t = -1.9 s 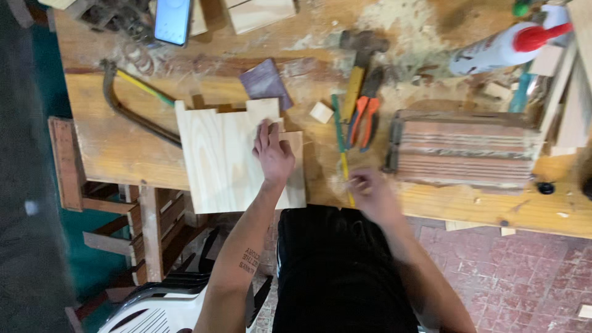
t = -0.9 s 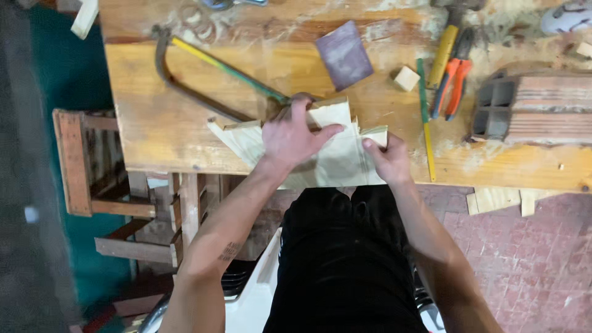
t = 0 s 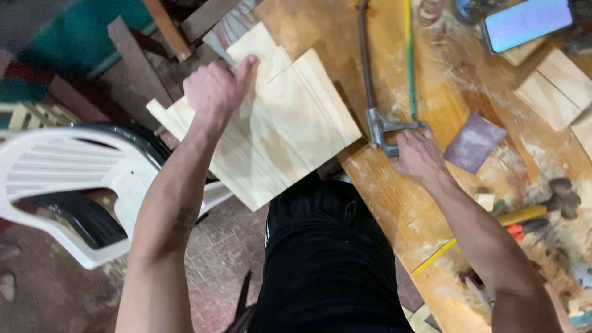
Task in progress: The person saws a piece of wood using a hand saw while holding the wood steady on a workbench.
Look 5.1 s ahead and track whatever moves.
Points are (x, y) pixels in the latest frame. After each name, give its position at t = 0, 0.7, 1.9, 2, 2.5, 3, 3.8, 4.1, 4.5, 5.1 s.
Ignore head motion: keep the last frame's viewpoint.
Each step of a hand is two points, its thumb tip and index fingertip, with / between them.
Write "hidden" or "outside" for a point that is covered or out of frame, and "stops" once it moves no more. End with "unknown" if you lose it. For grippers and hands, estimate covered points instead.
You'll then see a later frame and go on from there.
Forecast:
pale pine wood panel: (264, 125) (249, 51) (256, 24) (255, 23) (254, 13) (253, 18) (257, 23) stops
hacksaw with green-yellow blade: (388, 65) outside outside outside outside outside outside outside outside outside
left hand: (254, 53)/(227, 92) outside/(228, 23) (310, 43)/(320, 21) (311, 44)/(321, 24) (312, 50)/(318, 6) (306, 43)/(315, 15) (308, 51)/(316, 18) (312, 51)/(319, 15) (310, 50)/(318, 18) (313, 56)/(319, 17)
right hand: (393, 159)/(399, 144) (363, 51)/(375, 69) (308, 10)/(318, 18) (309, 8)/(319, 17) outside outside outside (304, 7)/outside outside (312, 36)/(325, 37)

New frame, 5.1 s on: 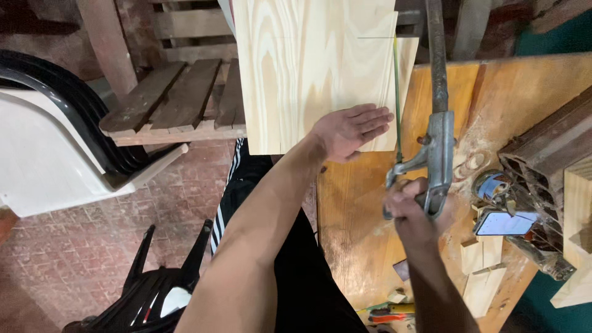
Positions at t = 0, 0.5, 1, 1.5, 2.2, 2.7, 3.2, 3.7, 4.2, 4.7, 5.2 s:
pale pine wood panel: (319, 67) (316, 64) (328, 63) (319, 60) (319, 59) (321, 58) (323, 60) (324, 62) (332, 62) stops
hacksaw with green-yellow blade: (421, 93) (432, 40) (438, 47) (427, 93) (423, 42) (424, 68) (426, 74) (423, 26) (429, 95) (432, 27) (435, 38)
left hand: (357, 156)/(386, 127) (356, 150)/(381, 124) (360, 154)/(385, 126) (367, 147)/(391, 117) (362, 148)/(388, 121) (357, 148)/(385, 123) (361, 153)/(388, 126) (358, 152)/(387, 125) (359, 153)/(389, 129) (359, 150)/(388, 126) (365, 152)/(391, 125)
right hand: (386, 196)/(398, 207) (402, 124)/(408, 145) (410, 134)/(409, 152) (395, 191)/(405, 213) (391, 130)/(401, 143) (398, 169)/(406, 168) (390, 164)/(400, 172) (393, 89)/(397, 101) (394, 191)/(401, 202) (400, 81)/(403, 102) (403, 119)/(402, 143)

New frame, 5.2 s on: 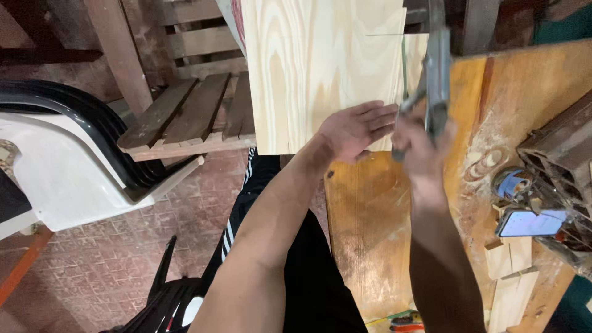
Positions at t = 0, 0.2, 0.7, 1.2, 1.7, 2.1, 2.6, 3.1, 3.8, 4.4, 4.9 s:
hacksaw with green-yellow blade: (426, 39) (424, 93) (419, 31) (420, 85) (421, 63) (429, 66) (423, 66) (424, 93) (426, 94) (426, 50) (424, 57)
right hand: (400, 120)/(401, 144) (402, 195)/(407, 207) (394, 85)/(400, 96) (394, 182)/(404, 192) (395, 146)/(408, 149) (404, 149)/(407, 166) (427, 138)/(431, 148) (396, 193)/(400, 206) (391, 193)/(401, 204) (394, 118)/(401, 130) (395, 123)/(402, 134)

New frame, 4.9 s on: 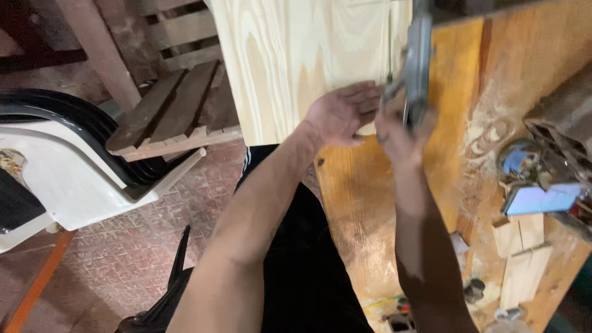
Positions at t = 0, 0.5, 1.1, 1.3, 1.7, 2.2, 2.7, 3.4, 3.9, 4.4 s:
hacksaw with green-yellow blade: (409, 28) (409, 84) (400, 97) (424, 89) (420, 69) (411, 17) outside outside (407, 57) (406, 53)
left hand: (364, 143)/(378, 112) (362, 145)/(385, 113) (362, 139)/(385, 110) (365, 142)/(391, 107) (362, 146)/(389, 110) (359, 136)/(385, 105) (362, 134)/(379, 105) (360, 135)/(380, 106) (359, 137)/(383, 107) (363, 139)/(386, 106)
right hand: (382, 105)/(390, 116) (382, 195)/(393, 194) (366, 205)/(378, 214) (411, 205)/(424, 216) (475, 172)/(444, 136) (392, 106)/(400, 119) (389, 58)/(395, 56) (379, 67)/(386, 86) (380, 167)/(393, 162) (393, 168)/(392, 167)

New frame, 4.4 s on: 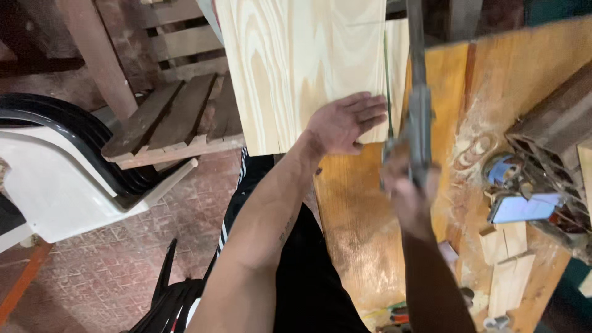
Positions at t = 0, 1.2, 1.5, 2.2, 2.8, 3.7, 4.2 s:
hacksaw with green-yellow blade: (405, 69) (409, 16) (410, 2) (406, 4) (409, 98) (394, 116) (409, 122)
left hand: (362, 149)/(384, 118) (362, 147)/(376, 120) (360, 145)/(372, 121) (361, 143)/(371, 122) (363, 152)/(384, 124) (360, 152)/(383, 122) (295, 65)/(289, 16)
right hand: (395, 175)/(392, 174) (385, 97)/(389, 104) (384, 102)/(388, 103) (379, 103)/(387, 100) (389, 207)/(400, 211) (367, 218)/(378, 220) (387, 223)/(395, 224)

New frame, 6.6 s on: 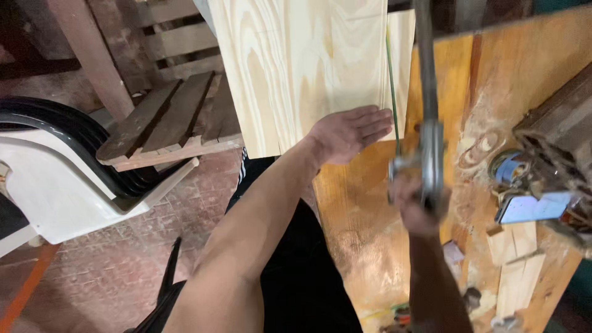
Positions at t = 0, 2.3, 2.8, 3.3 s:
hacksaw with green-yellow blade: (413, 93) (411, 106) (425, 13) (406, 124)
right hand: (435, 187)/(419, 184) (380, 209)/(392, 206) (392, 113)/(397, 115) (378, 240)/(397, 238)

